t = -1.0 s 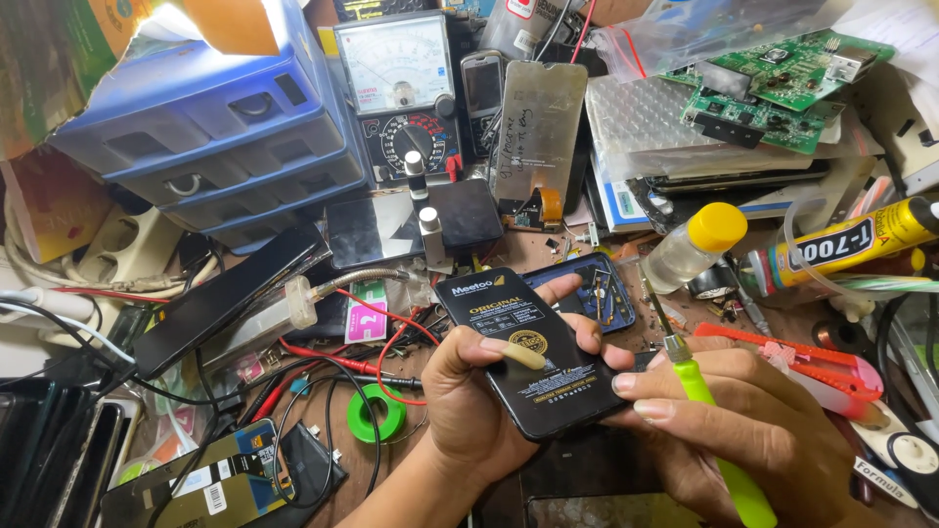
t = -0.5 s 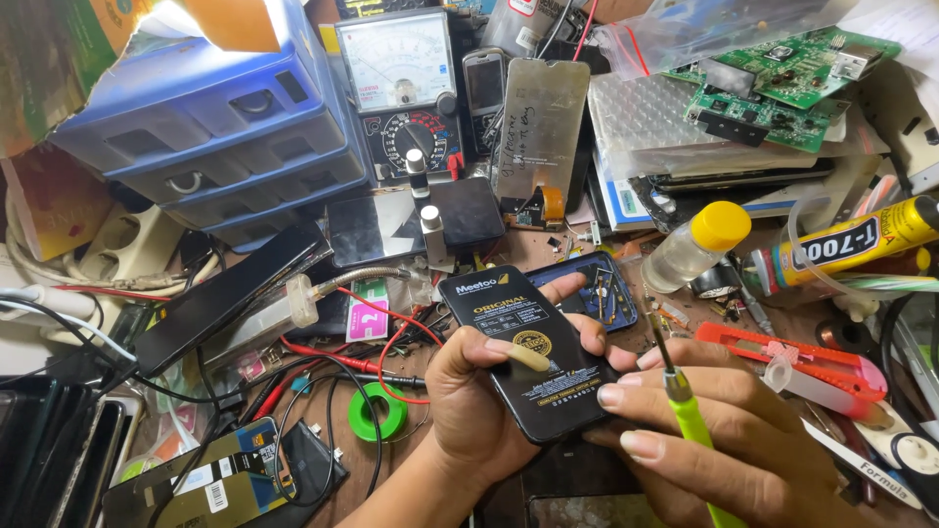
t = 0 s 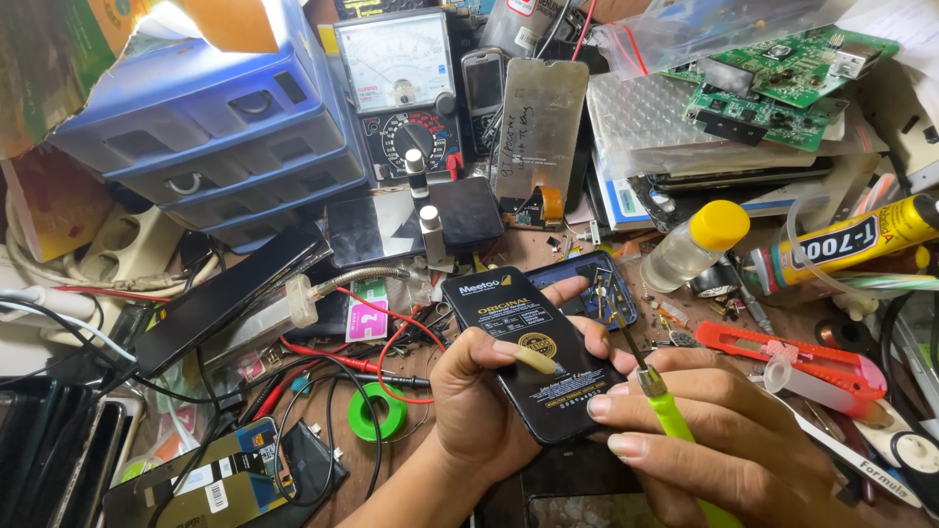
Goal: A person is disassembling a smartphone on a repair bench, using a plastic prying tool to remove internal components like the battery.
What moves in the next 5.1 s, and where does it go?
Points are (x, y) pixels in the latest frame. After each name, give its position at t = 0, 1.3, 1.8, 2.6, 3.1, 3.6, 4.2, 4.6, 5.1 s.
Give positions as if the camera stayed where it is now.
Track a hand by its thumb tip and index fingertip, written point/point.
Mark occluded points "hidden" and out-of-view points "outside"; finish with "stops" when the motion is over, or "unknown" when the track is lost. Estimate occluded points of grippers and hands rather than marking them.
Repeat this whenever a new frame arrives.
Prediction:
screwdriver with neon green handle: (668, 414) (679, 429) (632, 431) (625, 437) (624, 437) (625, 434) (633, 434) (646, 418) (642, 420)
left hand: (511, 351)/(583, 287) (504, 331)/(592, 291) (531, 330)/(607, 299) (531, 333)/(612, 295) (532, 334)/(610, 297) (534, 334)/(613, 292) (533, 333)/(609, 294) stops
right hand: (627, 460)/(626, 443) (644, 498)/(633, 462) (615, 500)/(600, 460) (632, 510)/(596, 480) (638, 511)/(596, 480) (636, 509)/(598, 478) (628, 509)/(602, 471) (629, 499)/(617, 458) (631, 508)/(608, 461)

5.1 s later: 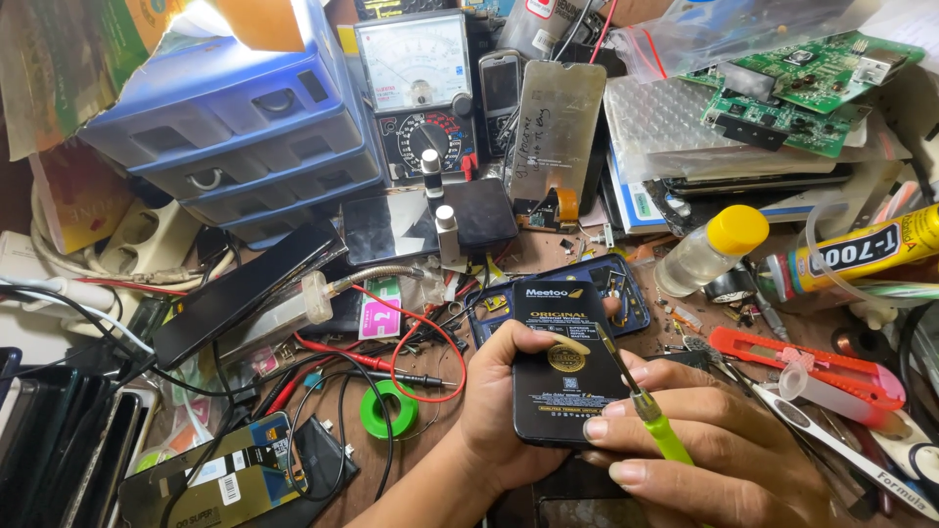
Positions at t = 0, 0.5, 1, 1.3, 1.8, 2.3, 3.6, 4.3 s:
black smartphone with Meetoo screen film: (565, 361) (564, 361) (564, 360) (566, 360) (566, 362) (564, 363) (561, 346) (684, 281)
screwdriver with neon green handle: (659, 428) (656, 428) (658, 428) (649, 429) (650, 434) (641, 445) (682, 415) (929, 265)
left hand: (551, 333)/(619, 305) (551, 336)/(619, 309) (553, 338)/(617, 307) (551, 336)/(618, 306) (553, 337)/(622, 309) (552, 336)/(626, 299) (537, 305)/(636, 346) (540, 308)/(580, 310)
right hand: (647, 517)/(624, 469) (637, 511)/(625, 468) (634, 508)/(625, 465) (637, 519)/(614, 469) (634, 516)/(618, 473) (650, 514)/(613, 483) (641, 464)/(640, 444) (828, 311)/(902, 298)

